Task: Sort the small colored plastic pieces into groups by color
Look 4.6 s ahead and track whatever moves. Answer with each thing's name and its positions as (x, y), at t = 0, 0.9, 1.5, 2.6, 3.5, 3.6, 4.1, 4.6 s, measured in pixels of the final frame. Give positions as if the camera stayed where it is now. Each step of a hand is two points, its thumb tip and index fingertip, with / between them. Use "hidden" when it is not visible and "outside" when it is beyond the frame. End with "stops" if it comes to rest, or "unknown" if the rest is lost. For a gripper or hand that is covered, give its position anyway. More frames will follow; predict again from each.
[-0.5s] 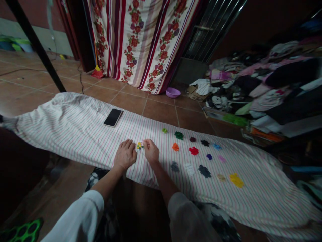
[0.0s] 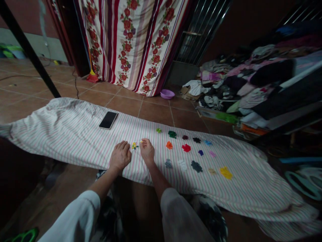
small yellow plastic piece: (141, 141) (144, 140) (143, 140) hidden (230, 172) (230, 172) hidden hidden

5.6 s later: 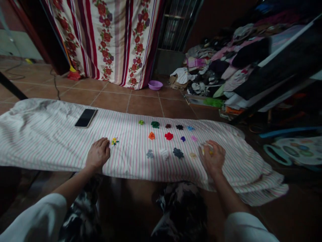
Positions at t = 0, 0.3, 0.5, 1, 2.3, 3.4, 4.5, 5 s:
small dark green plastic piece: (118, 141) (118, 141) (118, 141) (118, 141) (126, 135) (159, 123) hidden hidden
right hand: (205, 146)/(204, 143) (175, 136)/(174, 132) (146, 137)/(143, 135) (120, 143)/(118, 140) (125, 137)/(124, 136) (160, 123)/(159, 122) (159, 122)/(156, 121) (123, 138)/(119, 137)

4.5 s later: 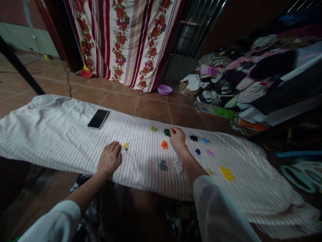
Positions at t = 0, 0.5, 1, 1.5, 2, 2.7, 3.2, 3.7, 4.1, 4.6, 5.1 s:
small yellow plastic piece: hidden hidden hidden hidden hidden (126, 145) (126, 145) (135, 145) (174, 145) (234, 167) (228, 170)
right hand: (171, 131)/(169, 129) (134, 144)/(131, 143) (127, 151)/(124, 149) (129, 150)/(126, 148) (129, 151)/(126, 147) (129, 148)/(125, 146) (128, 147)/(127, 146) (136, 148)/(134, 144) (174, 147)/(173, 144) (235, 170)/(233, 166) (231, 172)/(226, 170)

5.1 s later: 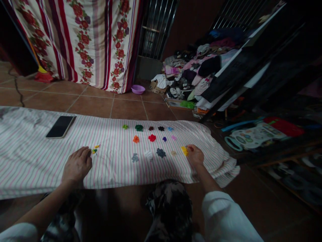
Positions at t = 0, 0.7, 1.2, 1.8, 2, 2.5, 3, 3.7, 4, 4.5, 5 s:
small yellow plastic piece: (99, 145) (99, 145) (99, 145) (99, 145) (99, 145) (99, 144) (100, 145) (103, 143) (107, 147) (162, 143) (191, 147)
right hand: (188, 148)/(186, 148) (187, 145)/(183, 143) (158, 136)/(154, 134) (103, 149)/(96, 147) (100, 147)/(96, 146) (98, 146)/(98, 146) (100, 146)/(98, 145) (103, 146)/(102, 142) (108, 150)/(104, 148) (161, 146)/(160, 143) (192, 149)/(189, 146)

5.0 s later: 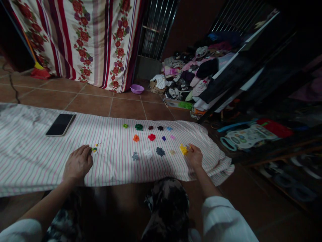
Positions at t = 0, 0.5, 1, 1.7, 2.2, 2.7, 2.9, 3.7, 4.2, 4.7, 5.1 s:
small dark green plastic piece: (95, 149) (95, 149) (95, 149) (95, 149) (95, 149) (95, 149) (94, 147) (98, 144) (102, 142) (130, 129) (143, 126)
right hand: (190, 148)/(187, 145) (187, 151)/(182, 146) (184, 147)/(179, 145) (170, 139)/(168, 137) (107, 147)/(102, 146) (99, 148)/(93, 149) (98, 149)/(93, 149) (101, 144)/(97, 144) (103, 143)/(101, 141) (131, 131)/(130, 129) (144, 127)/(143, 126)

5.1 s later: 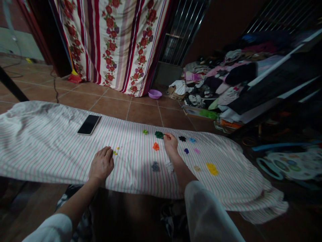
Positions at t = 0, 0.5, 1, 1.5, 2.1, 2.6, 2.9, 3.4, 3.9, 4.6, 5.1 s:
small yellow plastic piece: (118, 148) (118, 148) (118, 148) (118, 148) (118, 148) (118, 148) (118, 148) (119, 148) (123, 148) (124, 149) (128, 146)
right hand: (165, 136)/(163, 135) (164, 135)/(162, 133) (162, 134)/(161, 133) (162, 134)/(161, 133) (153, 132)/(150, 131) (122, 147)/(116, 145) (120, 148)/(115, 148) (120, 149)/(116, 149) (124, 150)/(122, 149) (124, 151)/(121, 150) (128, 148)/(126, 146)

